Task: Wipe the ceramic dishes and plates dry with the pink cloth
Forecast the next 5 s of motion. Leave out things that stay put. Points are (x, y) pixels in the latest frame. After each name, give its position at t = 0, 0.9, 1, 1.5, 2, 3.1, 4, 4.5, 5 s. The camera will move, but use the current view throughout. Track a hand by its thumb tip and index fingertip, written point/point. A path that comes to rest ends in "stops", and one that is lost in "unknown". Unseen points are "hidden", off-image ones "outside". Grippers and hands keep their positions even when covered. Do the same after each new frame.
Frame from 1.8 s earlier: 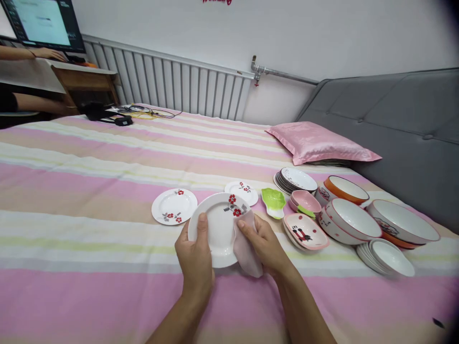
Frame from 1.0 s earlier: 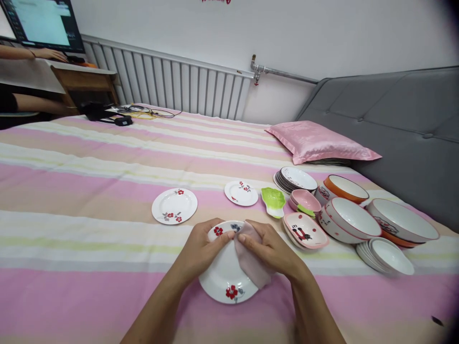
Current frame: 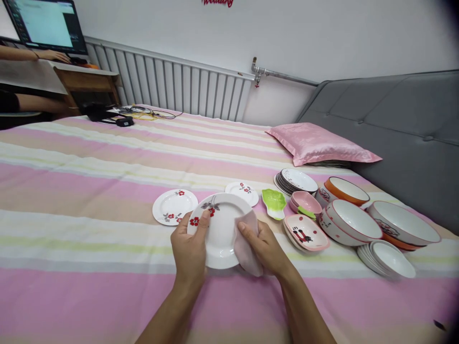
white plate with red flowers: (222, 230) (229, 252) (228, 260) (226, 265) (226, 257) (220, 231) (237, 242) (236, 242) (222, 219)
pink cloth: (247, 247) (255, 250) (253, 256) (252, 263) (249, 257) (243, 243) (261, 240) (257, 237) (240, 237)
left hand: (211, 214)/(205, 207) (222, 223)/(229, 224) (228, 233)/(231, 227) (236, 247)/(229, 241) (231, 233)/(227, 232) (211, 210)/(209, 206) (216, 212)/(235, 209) (223, 216)/(235, 216) (202, 208)/(216, 202)
right hand: (241, 223)/(230, 222) (245, 232)/(237, 238) (241, 238)/(235, 248) (237, 243)/(235, 255) (239, 236)/(238, 212) (240, 220)/(237, 210) (253, 217)/(248, 212) (248, 217)/(247, 217) (235, 225)/(244, 202)

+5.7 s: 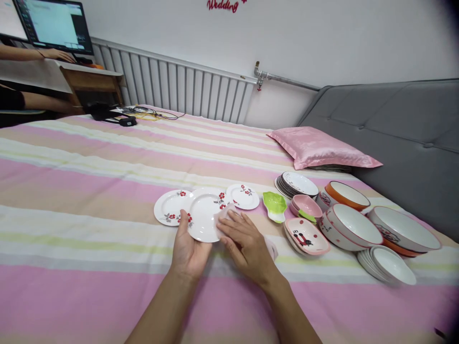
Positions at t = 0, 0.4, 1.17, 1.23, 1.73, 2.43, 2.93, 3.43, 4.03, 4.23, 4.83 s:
white plate with red flowers: (211, 217) (219, 220) (219, 220) (220, 220) (216, 218) (220, 220) (223, 220) (222, 218) (215, 217) (203, 211) (223, 216)
pink cloth: (244, 232) (249, 242) (234, 240) (235, 240) (327, 234) (261, 282) (269, 284) (264, 266) stops
left hand: (185, 210)/(198, 199) (196, 213)/(219, 210) (207, 213)/(214, 204) (207, 213)/(214, 204) (198, 212)/(204, 202) (205, 213)/(214, 204) (209, 214)/(220, 208) (208, 216)/(222, 207) (197, 210)/(211, 199) (184, 206)/(197, 194) (205, 215)/(221, 210)
right hand: (224, 239)/(215, 224) (214, 252)/(201, 231) (237, 228)/(241, 220) (239, 228)/(241, 225) (346, 216)/(329, 205) (257, 216)/(254, 215) (221, 243)/(215, 225) (211, 249)/(210, 215) (212, 245)/(223, 210) (209, 254)/(212, 220) (203, 260)/(206, 219)

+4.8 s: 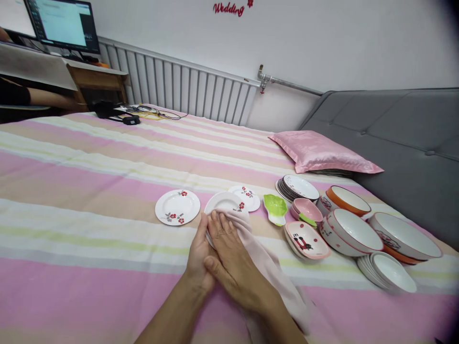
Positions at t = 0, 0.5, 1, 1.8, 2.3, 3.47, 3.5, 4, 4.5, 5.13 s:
white plate with red flowers: (225, 217) (235, 230) (226, 224) (202, 211) (215, 216) (236, 231) (236, 231) (231, 225) (235, 220) (210, 230)
pink cloth: (268, 269) (274, 271) (276, 280) (265, 267) (267, 269) (262, 292) (262, 292) (258, 296) (258, 294) (272, 284)
left hand: (208, 215)/(224, 211) (221, 219)/(238, 212) (204, 210)/(224, 203) (171, 207)/(192, 196) (192, 209)/(216, 212) (228, 219)/(238, 210) (227, 218)/(237, 210) (212, 212)/(225, 207) (211, 210)/(220, 205) (190, 208)/(211, 212)
right hand: (206, 260)/(209, 219) (219, 249)/(231, 205) (222, 235)/(244, 203) (197, 275)/(200, 228) (198, 273)/(197, 232) (226, 238)/(233, 207) (228, 236)/(235, 206) (249, 218)/(255, 203) (252, 218)/(244, 217) (215, 254)/(213, 226)

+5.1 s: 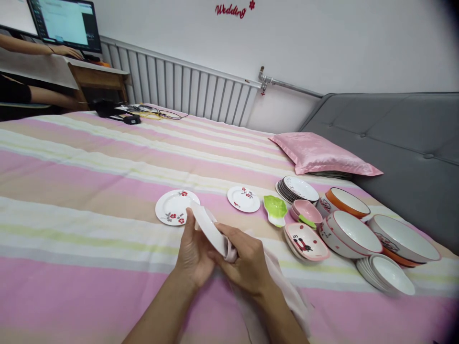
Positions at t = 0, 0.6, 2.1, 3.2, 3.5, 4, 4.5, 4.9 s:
white plate with red flowers: (211, 230) (201, 226) (222, 241) (211, 233) (195, 225) (189, 221) (211, 231) (227, 249)
pink cloth: (273, 285) (250, 292) (249, 283) (255, 288) (261, 278) (258, 266) (252, 260) (267, 277)
left hand: (192, 208)/(212, 212) (189, 214)/(212, 202) (209, 221)/(232, 219) (183, 216)/(217, 203) (164, 213)/(194, 197) (148, 213)/(190, 195) (199, 247)/(194, 223) (218, 235)/(233, 213)
right hand: (216, 254)/(214, 226) (226, 277)/(223, 236) (239, 231)/(239, 216) (227, 234)/(230, 207) (219, 242)/(219, 212) (208, 257)/(192, 236) (202, 262)/(194, 228) (221, 247)/(215, 215)

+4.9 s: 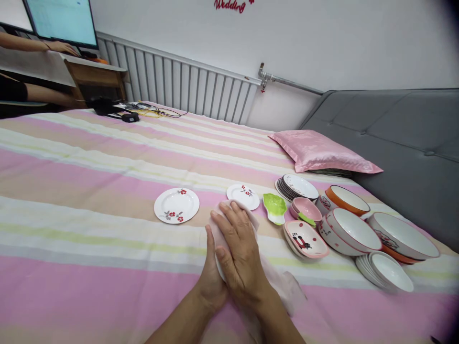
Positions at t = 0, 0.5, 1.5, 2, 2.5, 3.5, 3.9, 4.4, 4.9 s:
white plate with red flowers: (226, 247) (226, 240) (210, 225) (230, 258) (228, 243) (222, 257) (224, 261) (222, 251) (223, 249)
pink cloth: (265, 275) (260, 283) (257, 268) (262, 289) (247, 277) (247, 277) (250, 277) (244, 282) (245, 282)
left hand: (216, 233)/(232, 210) (200, 224)/(237, 214) (193, 220)/(214, 217) (227, 231)/(251, 223) (217, 223)/(237, 219) (239, 250)/(237, 244) (239, 249)/(236, 245) (235, 238)/(230, 233) (227, 220)/(232, 234)
right hand: (219, 245)/(214, 213) (233, 226)/(237, 201) (201, 254)/(193, 224) (232, 232)/(223, 206) (250, 215)/(244, 212) (253, 217)/(256, 232) (258, 212)/(254, 216) (241, 223)/(234, 228) (245, 221)/(248, 237)

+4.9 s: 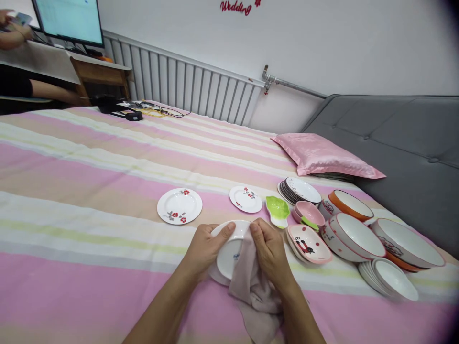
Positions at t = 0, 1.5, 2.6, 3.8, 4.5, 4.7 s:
white plate with red flowers: (231, 252) (230, 260) (230, 238) (225, 270) (229, 241) (227, 233)
left hand: (235, 223)/(239, 237) (244, 235)/(234, 255) (215, 210)/(227, 210) (239, 260)/(238, 239) (233, 225)/(228, 213) (228, 220)/(219, 209)
right hand: (253, 225)/(255, 241) (246, 234)/(252, 249) (251, 230)/(250, 230) (244, 249)/(242, 242) (249, 229)/(248, 216) (248, 226)/(247, 207)

